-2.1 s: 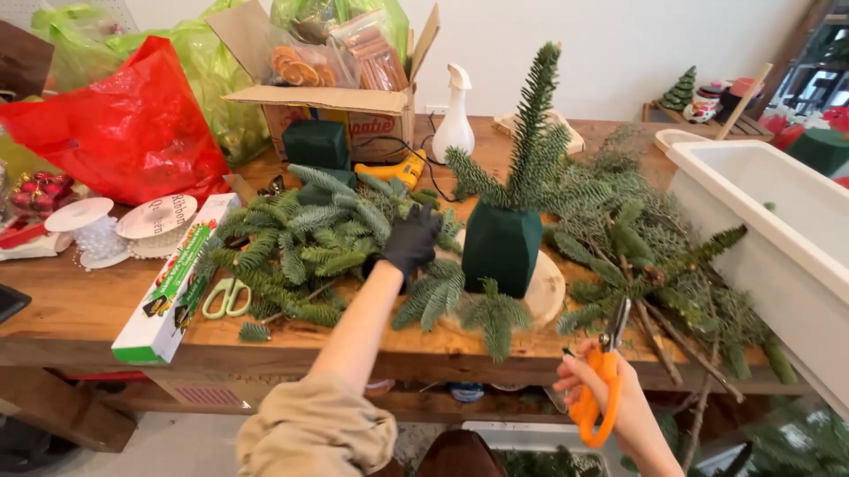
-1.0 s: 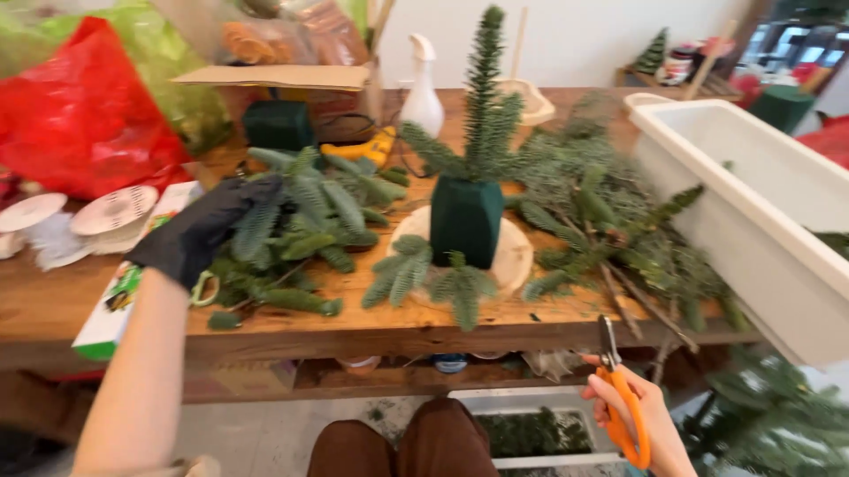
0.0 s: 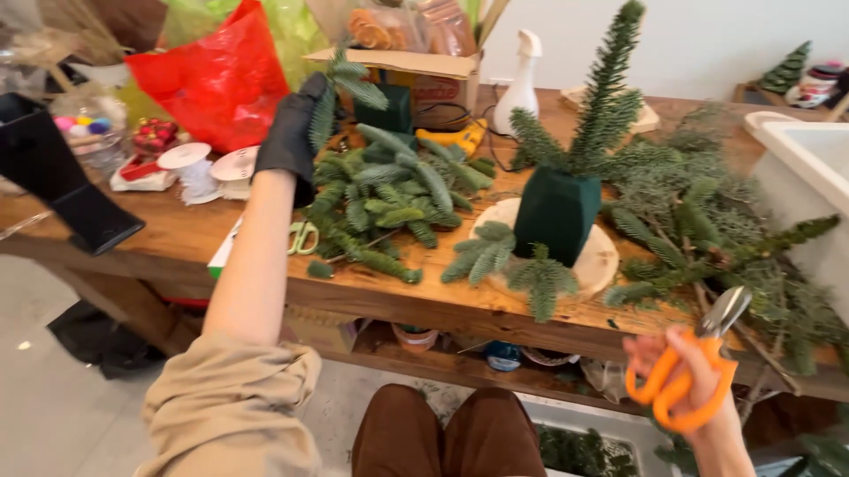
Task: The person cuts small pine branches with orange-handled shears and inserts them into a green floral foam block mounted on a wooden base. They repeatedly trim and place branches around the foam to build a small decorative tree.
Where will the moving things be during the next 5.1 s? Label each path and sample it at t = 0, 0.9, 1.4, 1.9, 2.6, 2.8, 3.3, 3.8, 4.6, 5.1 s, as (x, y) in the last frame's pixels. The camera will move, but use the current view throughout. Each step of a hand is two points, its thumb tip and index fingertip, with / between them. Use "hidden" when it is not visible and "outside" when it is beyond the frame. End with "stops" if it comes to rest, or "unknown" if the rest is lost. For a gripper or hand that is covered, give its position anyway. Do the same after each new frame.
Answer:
orange-handled shears: (690, 367) (647, 249) (650, 254) (622, 255) (634, 314) (607, 347) (606, 381) (608, 381) (635, 385) (640, 395)
green foam block tree on round wooden base: (556, 216) (556, 216) (555, 216) (521, 210) stops
fan-shaped fir sprig: (341, 90) (326, 176) (326, 176) (326, 176) (326, 176) (326, 176) (326, 176) (326, 176) (329, 150) (506, 248)
slender fir sprig: hidden hidden hidden (445, 155) (390, 107) (427, 209) (563, 331) (511, 273) (414, 188) (414, 188)
left hand: (327, 78)/(326, 88) (413, 218)/(403, 211) (404, 208)/(402, 204) (464, 173)/(464, 165) (414, 74)/(404, 71) (462, 171)/(452, 160) (585, 284)/(562, 274) (495, 299)/(495, 273) (315, 142)/(305, 137) (487, 251)/(493, 228)
right hand: (670, 331)/(662, 334) (626, 237)/(627, 244) (629, 247)/(637, 252) (600, 240)/(598, 244) (609, 298)/(614, 294) (576, 327)/(586, 331) (563, 361)/(589, 363) (573, 361)/(583, 361) (597, 371)/(603, 373) (610, 377)/(608, 368)

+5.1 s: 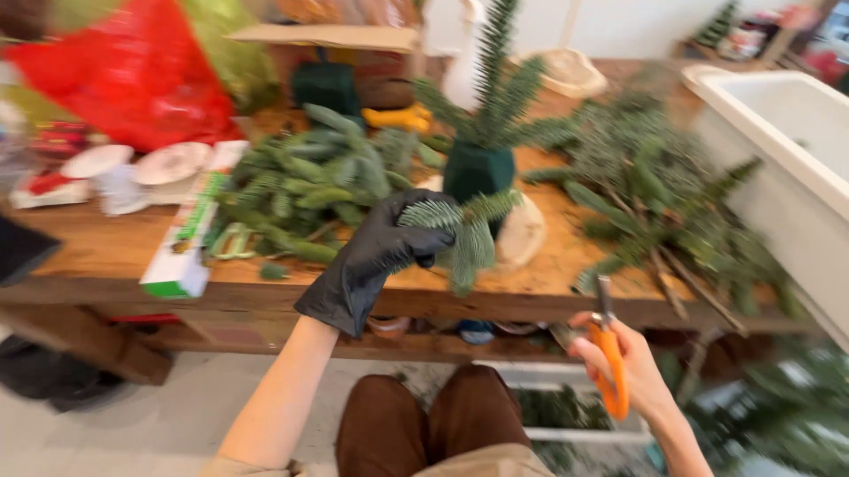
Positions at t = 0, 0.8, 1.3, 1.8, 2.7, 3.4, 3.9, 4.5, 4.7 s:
orange-handled shears: (608, 355) (725, 420) (735, 423) (730, 417) (747, 430) (737, 385) (665, 223) (651, 219) (651, 219)
fan-shaped fir sprig: (464, 229) (609, 320) (620, 318) (616, 319) (622, 322) (605, 329) (533, 262) (541, 270) (536, 273)
left hand: (445, 235)/(450, 210) (598, 315)/(614, 276) (619, 318)/(629, 293) (622, 319)/(633, 296) (630, 321)/(637, 307) (603, 315)/(604, 312) (524, 267)/(505, 256) (540, 271)/(511, 259) (540, 271)/(511, 258)
right hand: (579, 342)/(576, 333) (703, 417)/(676, 415) (717, 413)/(681, 413) (706, 411)/(685, 422) (708, 434)/(723, 433) (695, 383)/(703, 371) (641, 243)/(668, 204) (522, 229)/(530, 227) (509, 247)/(510, 238)

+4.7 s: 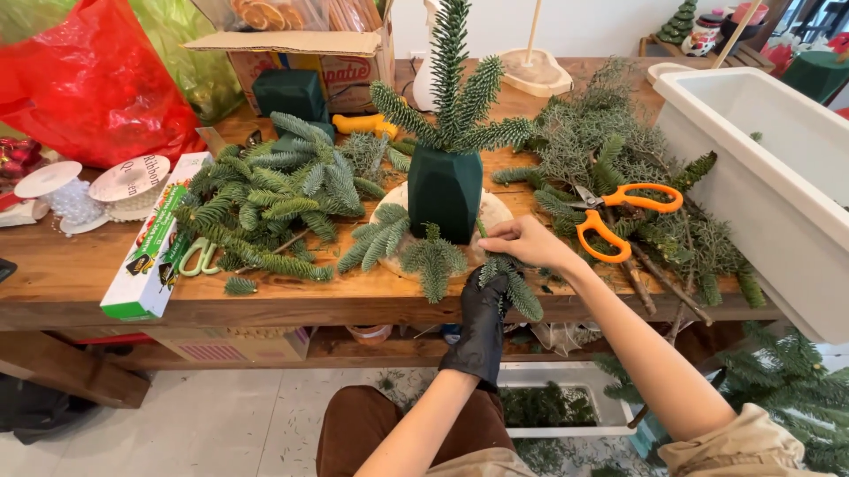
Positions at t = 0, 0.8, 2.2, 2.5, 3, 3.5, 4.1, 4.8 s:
fan-shaped fir sprig: (508, 272) (511, 277) (484, 263) (482, 261) (482, 261) (481, 254) stops
left hand: (511, 270)/(484, 258) (414, 163)/(377, 129) (455, 143)/(410, 127) (451, 143)/(409, 130) (445, 142)/(408, 134) (436, 141)/(405, 135) (446, 299)/(411, 278) (455, 237)/(420, 235)
right hand: (478, 248)/(480, 239) (486, 252)/(479, 250) (468, 235)/(467, 242) (467, 240)/(469, 248) (476, 240)/(473, 248) (473, 227)/(469, 236) (521, 232)/(512, 222) (516, 222)/(500, 223)

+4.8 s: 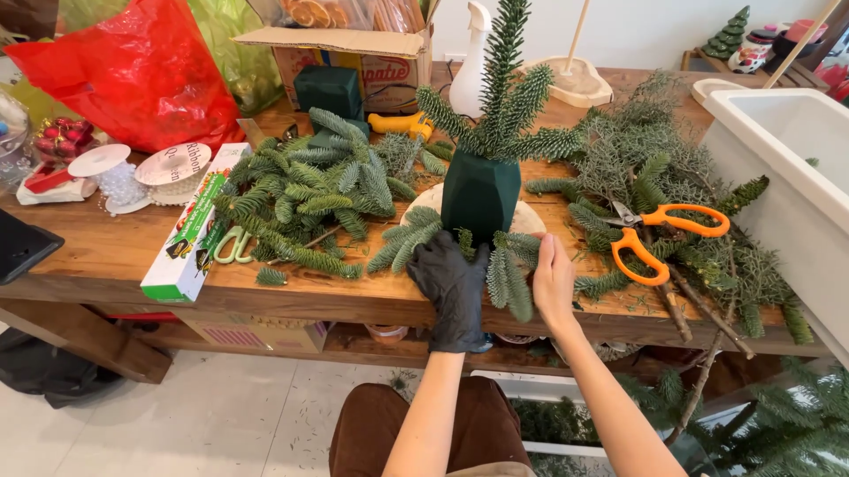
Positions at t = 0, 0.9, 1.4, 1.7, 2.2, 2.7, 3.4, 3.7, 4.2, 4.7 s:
orange-handled shears: (653, 235) (653, 235) (653, 235) (653, 235) (653, 235) (653, 238) (650, 232) (642, 239) (685, 236) (719, 421)
slender fir sprig: (369, 175) (369, 175) (369, 175) (369, 175) (369, 175) (365, 172) (395, 205) (486, 278) (466, 268) (592, 305)
left hand: (485, 247)/(449, 242) (460, 243)/(452, 242) (463, 234)/(453, 235) (473, 247)/(451, 233) (458, 310)/(465, 290) (346, 146)/(341, 147) (394, 218)/(390, 186) (474, 293)/(482, 262) (457, 271)/(466, 261) (590, 301)/(598, 306)
right hand: (550, 237)/(532, 236) (546, 237)/(529, 236) (544, 237)/(528, 236) (547, 238)/(530, 237) (652, 244)/(672, 223) (634, 262)/(652, 237) (654, 252)/(681, 213) (641, 263)/(645, 204) (692, 243)/(691, 212) (688, 409)/(672, 395)

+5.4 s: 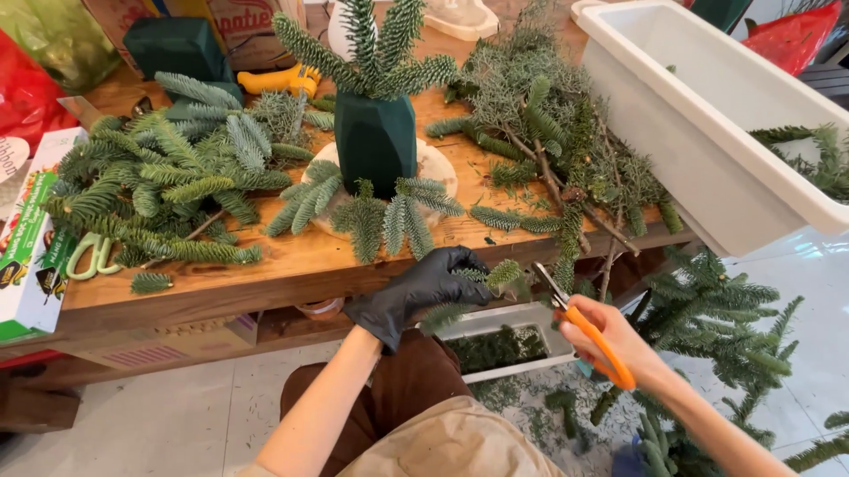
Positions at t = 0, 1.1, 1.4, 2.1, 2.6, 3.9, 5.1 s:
orange-handled shears: (586, 331) (606, 326) (604, 323) (600, 310) (519, 161) (522, 173) (522, 173)
slender fir sprig: (480, 284) (486, 262) (499, 265) (483, 262) (353, 235) (348, 216) (347, 210)
left hand: (490, 304)/(490, 271) (483, 265)/(491, 251) (505, 267)/(507, 249) (490, 266)/(490, 255) (361, 211)/(353, 206) (351, 180)/(352, 184) (347, 177)/(342, 178)
right hand: (559, 327)/(561, 329) (581, 334)/(585, 330) (587, 328)/(569, 331) (568, 320)/(587, 320) (517, 179)/(527, 142) (375, 130)/(398, 82) (379, 132)/(390, 107)

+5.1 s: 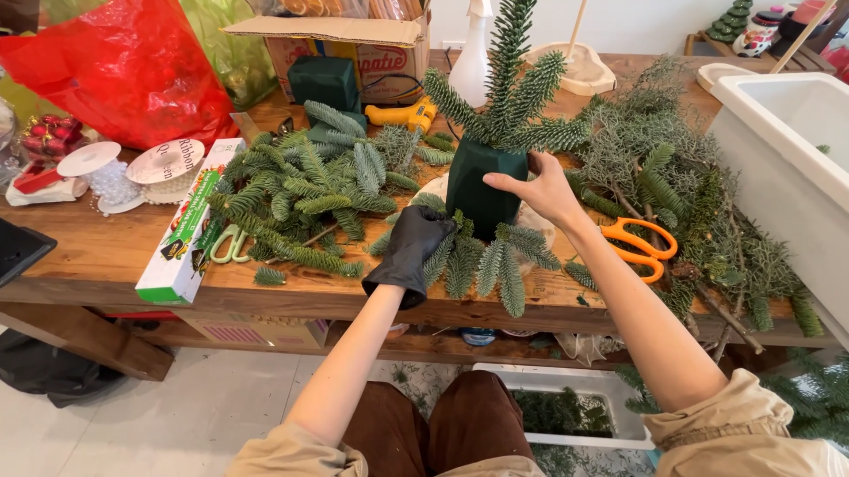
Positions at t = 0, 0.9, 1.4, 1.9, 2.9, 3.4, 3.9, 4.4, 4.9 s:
orange-handled shears: (631, 244) (631, 244) (631, 244) (631, 244) (613, 255) (664, 221) (562, 202) (597, 269) (576, 309)
green foam block tree on round wooden base: (484, 187) (484, 187) (484, 187) (484, 187) (484, 187) (484, 187) (487, 188) (517, 201) (512, 200)
left hand: (455, 222)/(448, 220) (455, 213)/(448, 214) (405, 227)/(405, 228) (443, 277)/(436, 280) (473, 297)/(473, 293) (396, 287)/(389, 275) (391, 236)/(391, 241) (421, 162)/(424, 167) (362, 171)/(369, 171)
right hand: (494, 185)/(507, 161) (502, 188)/(512, 168) (502, 185)/(512, 166) (545, 194)/(559, 166) (616, 271)/(628, 227) (647, 220)/(636, 219) (550, 217)/(553, 189) (574, 278)/(590, 256) (550, 305)/(559, 289)

